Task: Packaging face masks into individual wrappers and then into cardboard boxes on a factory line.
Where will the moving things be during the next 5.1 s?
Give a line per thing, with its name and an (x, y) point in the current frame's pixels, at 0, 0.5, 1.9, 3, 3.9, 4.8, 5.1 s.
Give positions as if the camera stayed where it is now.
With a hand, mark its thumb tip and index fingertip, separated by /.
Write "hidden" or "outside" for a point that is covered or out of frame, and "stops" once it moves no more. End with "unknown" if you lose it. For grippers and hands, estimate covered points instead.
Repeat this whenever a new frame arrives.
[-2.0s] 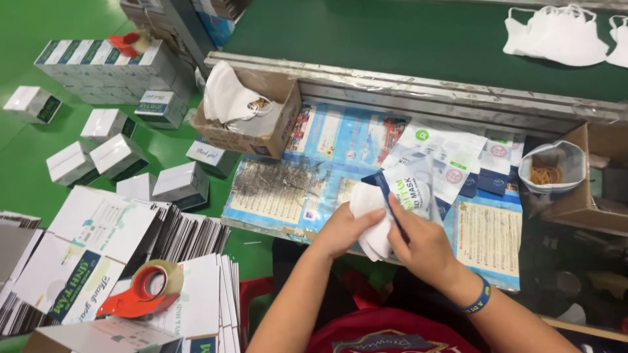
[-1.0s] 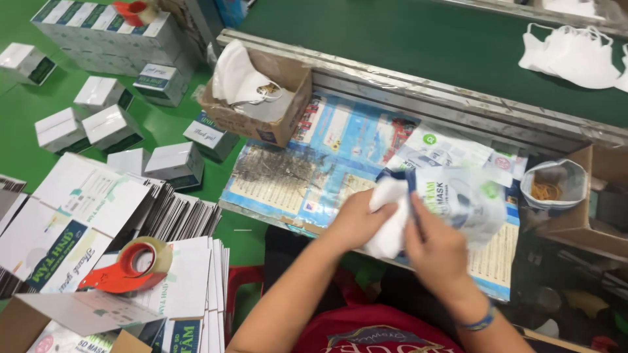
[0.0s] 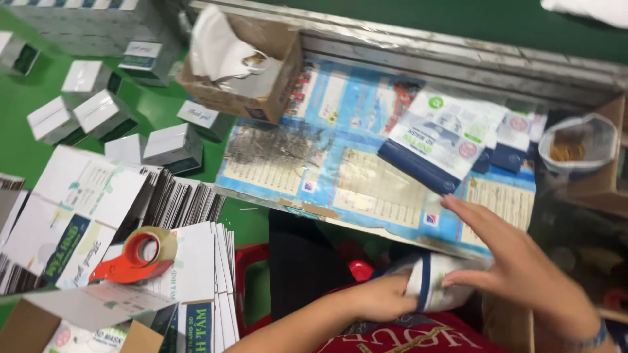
white and navy mask pouch: (446, 282) (436, 259) (325, 109) stops
stack of white face masks: (592, 8) hidden outside (379, 204) (411, 226) (379, 178) hidden
white and navy mask pouch: (442, 137) (442, 137) (442, 137) (442, 137) (439, 127) (418, 152) (408, 189)
left hand: (423, 296)/(440, 276) (418, 246)/(410, 226) outside (365, 206)/(367, 169) (409, 213)/(412, 187) (378, 174)/(380, 164) (372, 201)/(384, 193)
right hand: (447, 270)/(446, 210) (440, 247)/(433, 236) (475, 5)/outside (375, 210)/(378, 182) (430, 153)/(431, 141) (395, 186)/(398, 150) (372, 235)/(377, 224)

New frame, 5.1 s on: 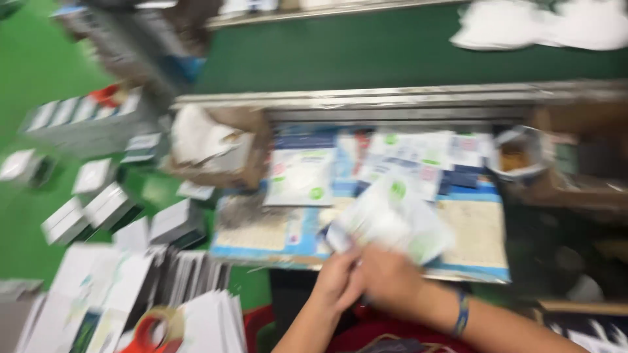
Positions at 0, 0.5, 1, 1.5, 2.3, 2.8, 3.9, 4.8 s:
white and navy mask pouch: (301, 171) (301, 171) (301, 171) (285, 198) (244, 269) hidden hidden hidden
white and navy mask pouch: (390, 226) (394, 313) (378, 266) (328, 173) (276, 278) outside outside hidden
left hand: (357, 244)/(369, 233) (370, 306)/(378, 294) (350, 258)/(341, 256) (304, 149)/(301, 144) (226, 344)/(217, 317) outside outside (331, 175)/(329, 152)
right hand: (361, 278)/(363, 266) (407, 301)/(401, 285) (390, 251)/(389, 247) (329, 142)/(328, 144) (322, 241)/(311, 228) (305, 311)/(281, 303) (391, 278)/(377, 267) (430, 69)/(451, 52)

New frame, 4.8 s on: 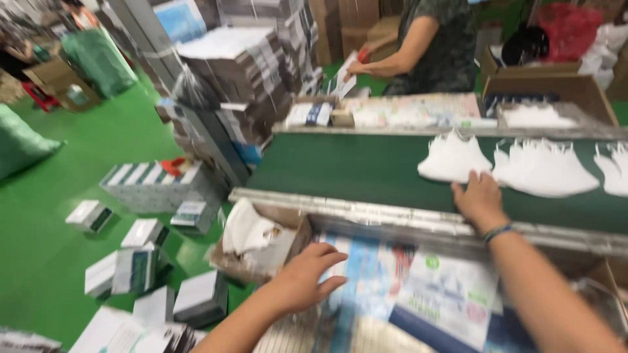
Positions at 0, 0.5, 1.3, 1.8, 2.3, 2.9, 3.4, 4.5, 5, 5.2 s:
stack of white face masks: (454, 159) (474, 138) (335, 336) (349, 327) (360, 320) outside outside hidden hidden hidden
left hand: (343, 283)/(344, 258) (475, 152)/(453, 144) (365, 332)/(344, 283) (374, 300)/(370, 283) (381, 308)/(380, 288) outside outside unknown
right hand: (452, 185)/(473, 172) (465, 172)/(479, 163) unknown

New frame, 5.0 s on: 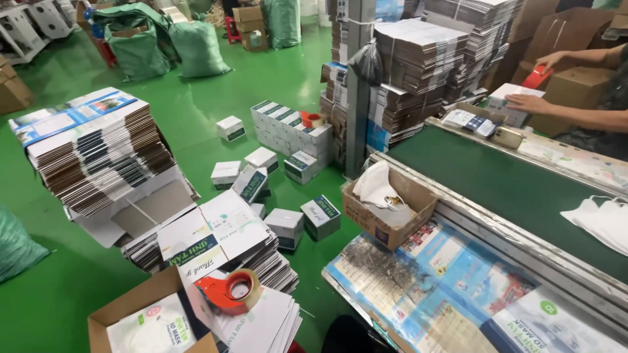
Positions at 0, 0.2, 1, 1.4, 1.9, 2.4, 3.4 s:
stack of white face masks: (601, 222) (601, 222) (601, 222) outside outside (486, 349) outside

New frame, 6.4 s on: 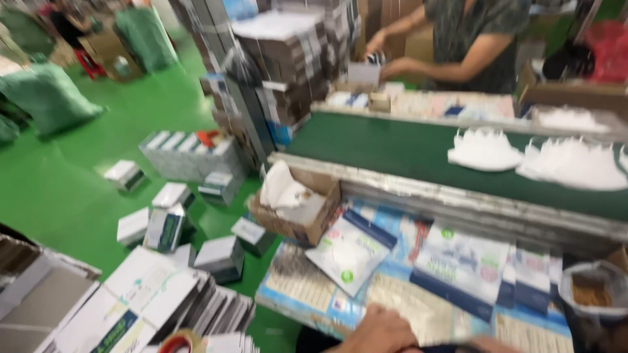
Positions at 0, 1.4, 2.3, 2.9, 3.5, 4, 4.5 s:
white and navy mask pouch: (437, 349) (361, 236) stops
stack of white face masks: (484, 151) (484, 151) (427, 307) (429, 351) outside outside (428, 310)
left hand: (406, 351)/(401, 348) (433, 177)/(426, 166) (414, 324)/(400, 263) (411, 348)/(410, 313) (399, 344)/(408, 329) (447, 346)/(453, 335) (418, 298)/(432, 285)

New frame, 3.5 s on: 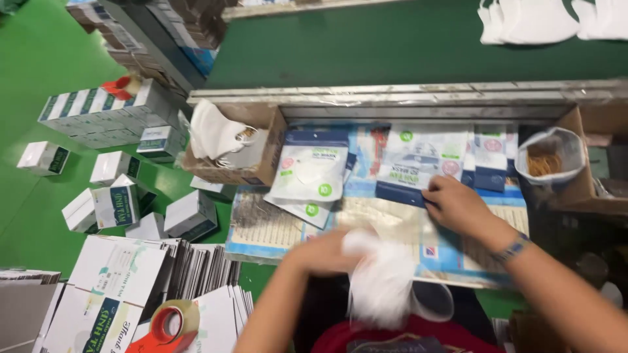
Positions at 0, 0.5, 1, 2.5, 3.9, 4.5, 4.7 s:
stack of white face masks: (381, 277) (419, 260) (388, 233) hidden hidden hidden hidden
white and navy mask pouch: (422, 165) (424, 163) (425, 167) (420, 290) (307, 184) hidden hidden
left hand: (367, 267)/(374, 249) (414, 247)/(418, 234) (377, 223)/(390, 204) (388, 280)/(381, 259) (223, 348)/(197, 338) outside outside
right hand: (426, 206)/(423, 198) (420, 187)/(419, 173) (423, 203)/(409, 193) (412, 277)/(405, 268) unknown

